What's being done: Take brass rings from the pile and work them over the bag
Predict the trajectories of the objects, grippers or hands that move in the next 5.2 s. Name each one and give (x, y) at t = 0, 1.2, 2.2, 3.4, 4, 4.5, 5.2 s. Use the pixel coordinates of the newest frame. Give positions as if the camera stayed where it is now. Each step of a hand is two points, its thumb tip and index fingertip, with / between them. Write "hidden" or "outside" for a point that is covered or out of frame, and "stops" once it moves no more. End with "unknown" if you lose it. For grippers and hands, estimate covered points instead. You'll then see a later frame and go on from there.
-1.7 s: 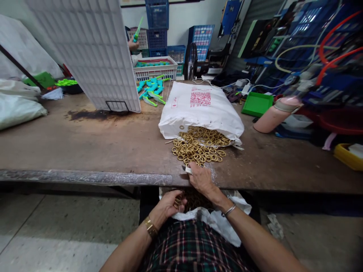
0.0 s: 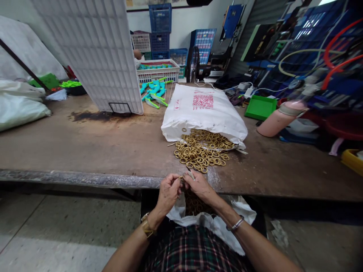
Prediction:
small white-handled trimming knife: (191, 175) (193, 180) (199, 173) (199, 170) (193, 174) (193, 175) (189, 183)
right hand: (184, 174)/(186, 182) (187, 179)/(187, 185) (203, 177)/(198, 173) (192, 174)/(192, 173) (185, 175)/(186, 180) (186, 175)/(187, 181) (192, 186)/(186, 184)

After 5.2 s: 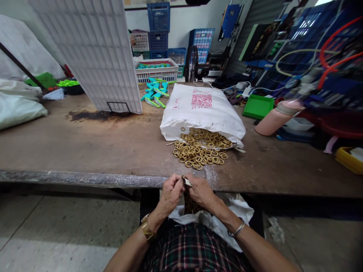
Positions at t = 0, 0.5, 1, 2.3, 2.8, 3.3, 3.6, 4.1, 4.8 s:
small white-handled trimming knife: (187, 182) (203, 167) (199, 167) (207, 166) (205, 166) (206, 167) (205, 169) (200, 176) (198, 171)
brass ring: hidden hidden hidden (197, 167) (197, 165) (196, 169) (195, 171) (197, 174) (196, 178)
right hand: (190, 185)/(184, 183) (201, 168)/(199, 167) (199, 168)/(198, 165) (201, 165)/(200, 169) (199, 164)/(201, 172) (198, 167)/(198, 172) (198, 170)/(196, 174) (199, 176)/(196, 179) (200, 176)/(196, 175)

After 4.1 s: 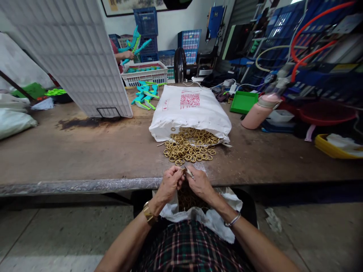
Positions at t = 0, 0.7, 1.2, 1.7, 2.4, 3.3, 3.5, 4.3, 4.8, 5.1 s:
small white-handled trimming knife: (189, 173) (188, 169) (188, 170) (189, 169) (202, 174) (194, 175) (188, 178) (185, 183) stops
brass ring: hidden hidden (179, 175) (182, 175) (195, 176) (185, 180) (180, 183) (177, 186) (178, 181) (179, 181)
left hand: (184, 169)/(182, 174) (181, 176)/(178, 180) (178, 171)/(179, 178) (184, 175)/(180, 182) (197, 176)/(194, 175) (185, 179)/(185, 186) (180, 184)/(180, 189) (178, 187)/(177, 192) (177, 181)/(177, 187) (179, 183)/(178, 189)
right hand: (188, 173)/(186, 177) (190, 173)/(186, 173) (179, 173)/(181, 182) (181, 174)/(179, 177) (196, 173)/(198, 181) (186, 175)/(189, 184) (181, 179)/(184, 186) (178, 181)/(182, 189) (185, 187)/(178, 187) (187, 187)/(181, 186)

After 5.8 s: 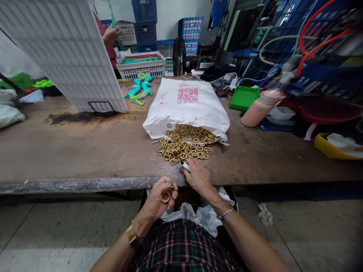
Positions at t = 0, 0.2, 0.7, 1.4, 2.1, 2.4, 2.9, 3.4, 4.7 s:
small white-handled trimming knife: (185, 166) (185, 169) (186, 175) (185, 173) (179, 180) (182, 173) (175, 161) (183, 163) (187, 170)
brass ring: (181, 172) (180, 173) (178, 176) (176, 177) (175, 178) (177, 179) hidden hidden hidden
left hand: (173, 183)/(170, 186) (172, 184)/(171, 181) (175, 174)/(174, 180) (178, 177)/(177, 183) (175, 176)/(174, 182) (177, 181)/(175, 187) (171, 181)/(171, 184) (172, 177)/(170, 180) (173, 177)/(174, 180)
right hand: (185, 169)/(186, 166) (188, 171)/(186, 167) (182, 175)/(179, 175) (178, 175)/(180, 181) (182, 184)/(178, 184) (187, 177)/(183, 175) (176, 163)/(177, 160) (180, 162)/(180, 167) (177, 171)/(180, 178)

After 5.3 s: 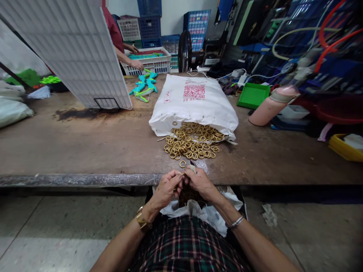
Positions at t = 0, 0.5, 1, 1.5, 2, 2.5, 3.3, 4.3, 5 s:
small white-handled trimming knife: (193, 168) (185, 177) (182, 164) (185, 165) (188, 173) (188, 171) (182, 178) (196, 156) (198, 159)
brass ring: (183, 164) (183, 164) (182, 168) (180, 171) (179, 175) (179, 176) (177, 176) hidden hidden
left hand: (182, 175)/(182, 180) (181, 175)/(179, 182) (173, 174)/(177, 182) (174, 175)/(172, 177) (178, 174)/(178, 180) (180, 176)/(180, 182) (178, 175)/(177, 181) (176, 179)/(176, 180) (174, 175)/(172, 180)
right hand: (185, 169)/(186, 178) (188, 181)/(183, 177) (181, 166)/(182, 161) (184, 167)/(186, 164) (181, 172)/(184, 176) (180, 172)/(183, 180) (185, 181)/(180, 179) (194, 156)/(196, 154) (195, 160)/(194, 160)

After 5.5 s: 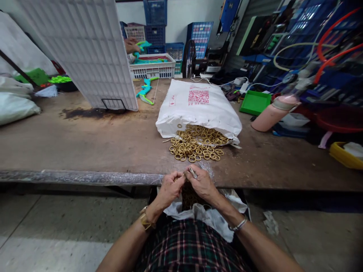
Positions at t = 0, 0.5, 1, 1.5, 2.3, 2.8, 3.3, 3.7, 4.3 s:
small white-handled trimming knife: (193, 173) (191, 169) (191, 170) (189, 178) (197, 166) (195, 158) (195, 157) (198, 156) (201, 166)
left hand: (186, 175)/(185, 180) (183, 176)/(185, 182) (183, 175)/(183, 181) (182, 174)/(180, 180) (182, 178)/(181, 185) (179, 176)/(180, 173) (179, 176)/(177, 180) (176, 174)/(176, 178) (185, 171)/(188, 166)
right hand: (186, 172)/(186, 176) (184, 170)/(186, 180) (184, 172)/(185, 177) (188, 179)/(185, 181) (197, 168)/(195, 167) (194, 159)/(195, 156) (194, 158)/(196, 154) (198, 158)/(197, 156) (192, 170)/(193, 172)

